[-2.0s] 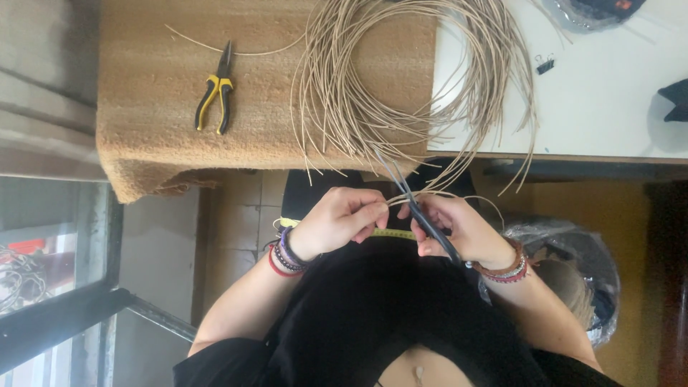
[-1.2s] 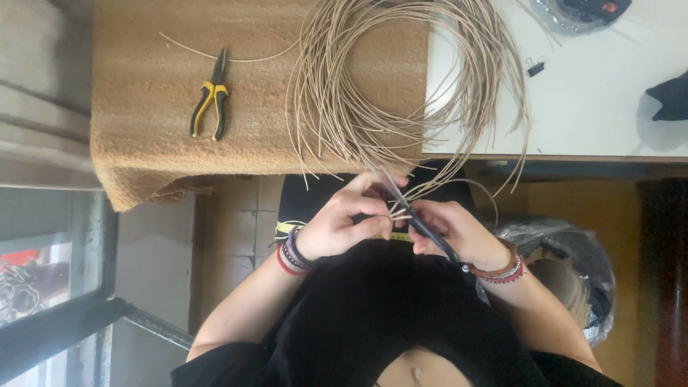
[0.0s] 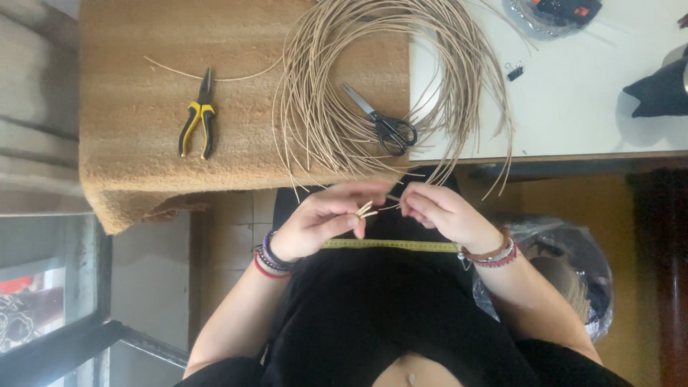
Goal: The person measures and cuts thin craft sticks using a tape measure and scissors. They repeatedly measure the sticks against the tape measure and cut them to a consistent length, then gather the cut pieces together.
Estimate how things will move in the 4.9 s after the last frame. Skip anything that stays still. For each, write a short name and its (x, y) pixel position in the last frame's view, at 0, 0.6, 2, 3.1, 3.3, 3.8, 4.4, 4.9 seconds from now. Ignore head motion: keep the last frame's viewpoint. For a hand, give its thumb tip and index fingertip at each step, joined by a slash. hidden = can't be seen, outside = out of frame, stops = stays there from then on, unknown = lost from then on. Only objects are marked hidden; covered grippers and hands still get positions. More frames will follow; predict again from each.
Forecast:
black-handled scissors: (382, 121) (382, 121) (382, 121) (382, 121) (382, 121) (377, 117) (413, 215) (401, 224)
bundle of thin tan craft sticks: (360, 214) (380, 189) (389, 221) (365, 198) (369, 209) (346, 192) (342, 190) (376, 221)
left hand: (359, 219)/(362, 237) (380, 185)/(398, 183) (370, 230)/(366, 231) (309, 212)/(313, 214) (349, 223)/(344, 194) (361, 196)/(357, 206) (351, 190)/(356, 201) (385, 226)/(390, 236)
right hand: (411, 196)/(402, 211) (384, 207)/(382, 205) (423, 222)/(409, 219) (455, 194)/(438, 185) (409, 205)/(393, 194) (398, 138)/(396, 117) (427, 251)/(417, 232) (406, 249)/(399, 244)

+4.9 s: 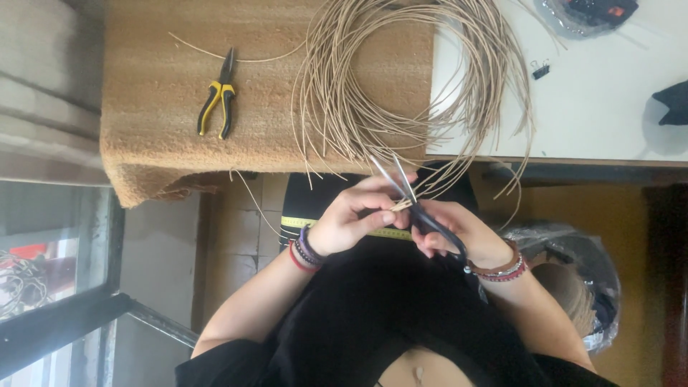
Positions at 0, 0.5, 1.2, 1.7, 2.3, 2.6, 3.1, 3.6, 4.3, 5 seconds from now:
black-handled scissors: (418, 211) (429, 120) (403, 113) stops
bundle of thin tan craft sticks: (390, 209) (378, 200) (364, 161) (403, 175) (403, 184) (400, 187) (397, 188) (396, 187) (350, 178) (373, 199)
left hand: (399, 214)/(404, 224) (380, 207)/(387, 217) (367, 164)/(384, 166) (401, 175)/(417, 178) (410, 181)/(414, 147) (410, 186)/(413, 154) (406, 182)/(410, 159) (398, 175)/(416, 150) (239, 135)/(267, 141) (342, 203)/(338, 206)
right hand: (419, 239)/(410, 235) (424, 157)/(434, 117) (418, 186)/(409, 193) (398, 195)/(391, 192) (407, 196)/(406, 218) (404, 204)/(400, 224) (401, 200)/(396, 224) (399, 201)/(392, 223) (454, 211)/(457, 234) (475, 206)/(457, 198)

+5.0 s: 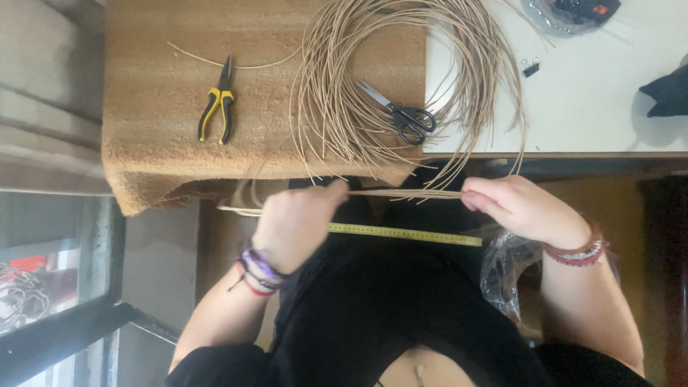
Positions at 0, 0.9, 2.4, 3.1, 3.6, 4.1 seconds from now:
black-handled scissors: (398, 112) (398, 112) (422, 201) (420, 196) (405, 90) (404, 96)
bundle of thin tan craft sticks: (371, 193) (373, 193) (378, 183) (389, 190) (382, 202) (359, 150)
left hand: (341, 198)/(337, 202) (331, 199)/(327, 201) (387, 184)/(387, 185) (388, 192)/(389, 215) (381, 204)/(383, 226) (359, 153)/(375, 165)
right hand: (471, 197)/(453, 191) (464, 188)/(447, 185) (416, 239)/(404, 210) (414, 225)/(412, 217) (412, 118)/(419, 102) (438, 172)/(424, 179)

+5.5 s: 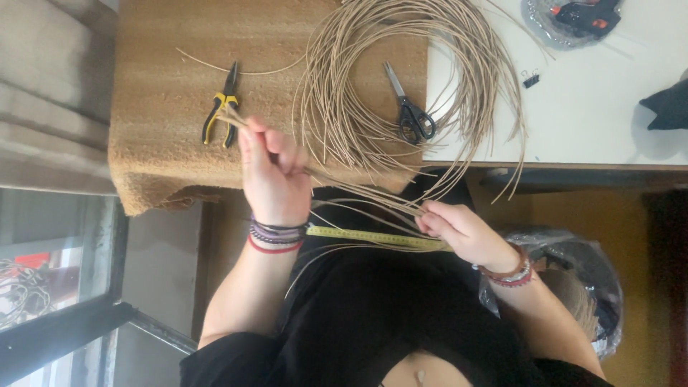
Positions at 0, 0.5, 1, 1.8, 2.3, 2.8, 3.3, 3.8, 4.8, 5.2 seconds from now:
black-handled scissors: (406, 106) (406, 106) (406, 106) (406, 106) (406, 106) (429, 113) (425, 214) (423, 212) (406, 111) (406, 111)
bundle of thin tan craft sticks: (346, 186) (380, 215) (368, 200) (374, 202) (370, 190) (351, 181) (384, 197) (395, 209) (367, 205) (385, 169)
left hand: (239, 128)/(260, 129) (411, 221)/(373, 149) (303, 202)/(304, 201) (351, 209)/(345, 210) (384, 193)/(380, 203) (356, 185)/(357, 199) (389, 202)/(382, 211) (394, 214)/(390, 239) (365, 206)/(365, 230) (385, 167)/(406, 175)
right hand: (424, 214)/(423, 228) (415, 221)/(425, 228) (482, 206)/(468, 206) (451, 196)/(431, 185) (414, 140)/(410, 135) (430, 141)/(438, 123) (421, 254)/(410, 225) (426, 244)/(417, 237) (423, 187)/(414, 203) (396, 193)/(391, 197)

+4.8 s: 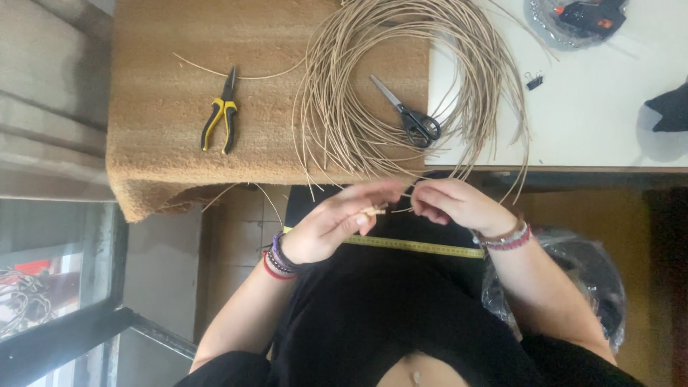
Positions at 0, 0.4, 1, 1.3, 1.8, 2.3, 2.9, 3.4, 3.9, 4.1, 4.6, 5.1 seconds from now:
black-handled scissors: (407, 114) (407, 114) (407, 114) (407, 114) (407, 114) (407, 114) (407, 114) (407, 114) (418, 117) (451, 204) (423, 216) (428, 207)
bundle of thin tan craft sticks: (368, 214) (386, 175) (397, 174) (356, 195) (367, 221) (364, 200) (393, 216) (379, 195) (364, 185) (363, 179) (390, 206) (388, 203)
left hand: (366, 215)/(366, 238) (386, 174)/(407, 182) (396, 169)/(416, 188) (288, 132)/(310, 144) (334, 170)/(271, 124) (324, 206)/(318, 207) (401, 224)/(394, 220) (397, 205)/(390, 196) (375, 187)/(375, 194) (368, 183)/(372, 186) (397, 208)/(393, 215) (392, 204)/(395, 224)
right hand: (425, 192)/(415, 208) (397, 199)/(392, 204) (392, 195)/(386, 165) (408, 215)/(401, 224) (444, 230)/(425, 221) (481, 211)/(461, 199) (429, 214)/(415, 216) (409, 183)/(401, 185) (431, 142)/(430, 118) (451, 221)/(440, 197) (410, 243)/(408, 220) (417, 236)/(417, 228)

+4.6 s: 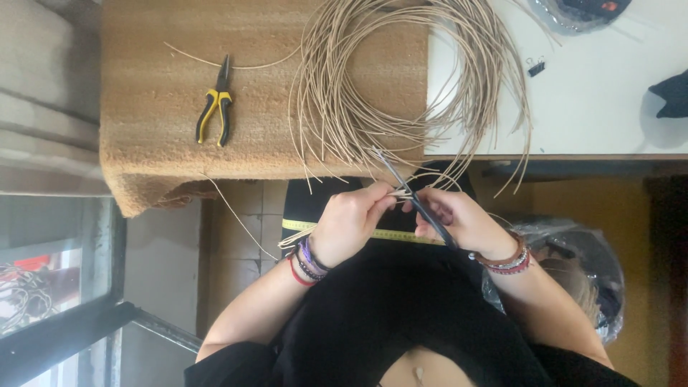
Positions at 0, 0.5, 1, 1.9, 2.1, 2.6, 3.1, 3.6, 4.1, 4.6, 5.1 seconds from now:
black-handled scissors: (420, 206) (425, 197) (414, 104) stops
bundle of thin tan craft sticks: (387, 197) (385, 194) (385, 207) (408, 171) (426, 115) (349, 14) hidden hidden hidden hidden hidden
yellow tape measure: (385, 234) (385, 234) (385, 234) (385, 234) (385, 234) (385, 234) (385, 234) (384, 236) (417, 254) (403, 261) (415, 234)
left hand: (394, 199)/(390, 206) (389, 194)/(392, 215) (390, 205)/(390, 224) (392, 215)/(406, 195) (337, 208)/(345, 214) (359, 55)/(377, 47) (384, 215)/(390, 200) (373, 245)/(368, 239) (406, 272)/(401, 268) (406, 274)/(403, 267) (395, 230)/(394, 225)
right hand: (407, 234)/(406, 211) (415, 227)/(415, 219) (429, 124)/(432, 118) (496, 141)/(476, 141) (620, 129)/(615, 101) (514, 111)/(532, 85) (439, 187)/(436, 158) (401, 224)/(393, 225) (441, 226)/(432, 225) (426, 223)/(416, 228) (443, 213)/(433, 221)

